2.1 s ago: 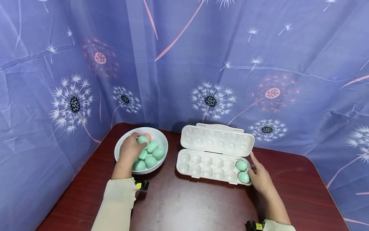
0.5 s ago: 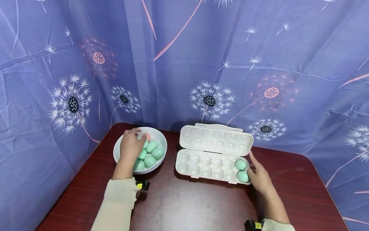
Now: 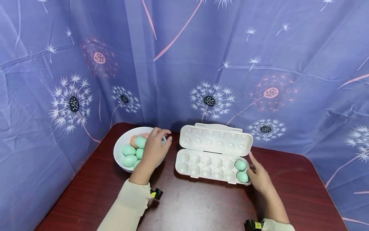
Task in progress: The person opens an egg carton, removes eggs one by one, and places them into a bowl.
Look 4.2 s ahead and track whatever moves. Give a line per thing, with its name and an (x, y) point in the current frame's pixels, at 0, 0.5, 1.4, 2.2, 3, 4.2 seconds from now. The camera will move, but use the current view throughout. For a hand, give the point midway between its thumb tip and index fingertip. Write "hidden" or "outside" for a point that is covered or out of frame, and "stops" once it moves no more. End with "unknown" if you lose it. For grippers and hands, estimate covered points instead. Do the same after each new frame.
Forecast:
mint green egg: (243, 177) (243, 177) (243, 177) (243, 177) (245, 177) (229, 167)
left hand: (172, 135) (209, 157) (246, 177) (247, 176) (248, 176) (232, 167)

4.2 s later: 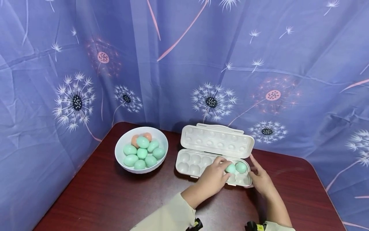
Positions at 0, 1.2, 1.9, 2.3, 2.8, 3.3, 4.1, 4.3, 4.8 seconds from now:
mint green egg: (230, 169) (174, 141) (158, 140) (159, 142) stops
left hand: (233, 168) (177, 139) (160, 138) (162, 141) (163, 142) (163, 142) (168, 138) (179, 142) (204, 150)

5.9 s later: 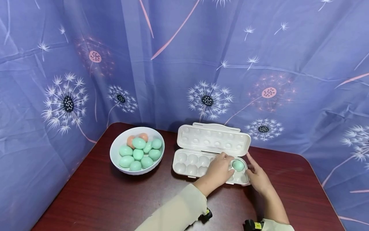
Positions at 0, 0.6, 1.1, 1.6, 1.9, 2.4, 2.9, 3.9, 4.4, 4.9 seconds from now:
mint green egg: (238, 166) (239, 165) (239, 166) (238, 163) (234, 161) (222, 161) (203, 157) (154, 144) (146, 147) (146, 149)
left hand: (236, 165) (242, 166) (242, 166) (240, 163) (236, 162) (224, 161) (205, 157) (155, 143) (146, 146) (147, 148)

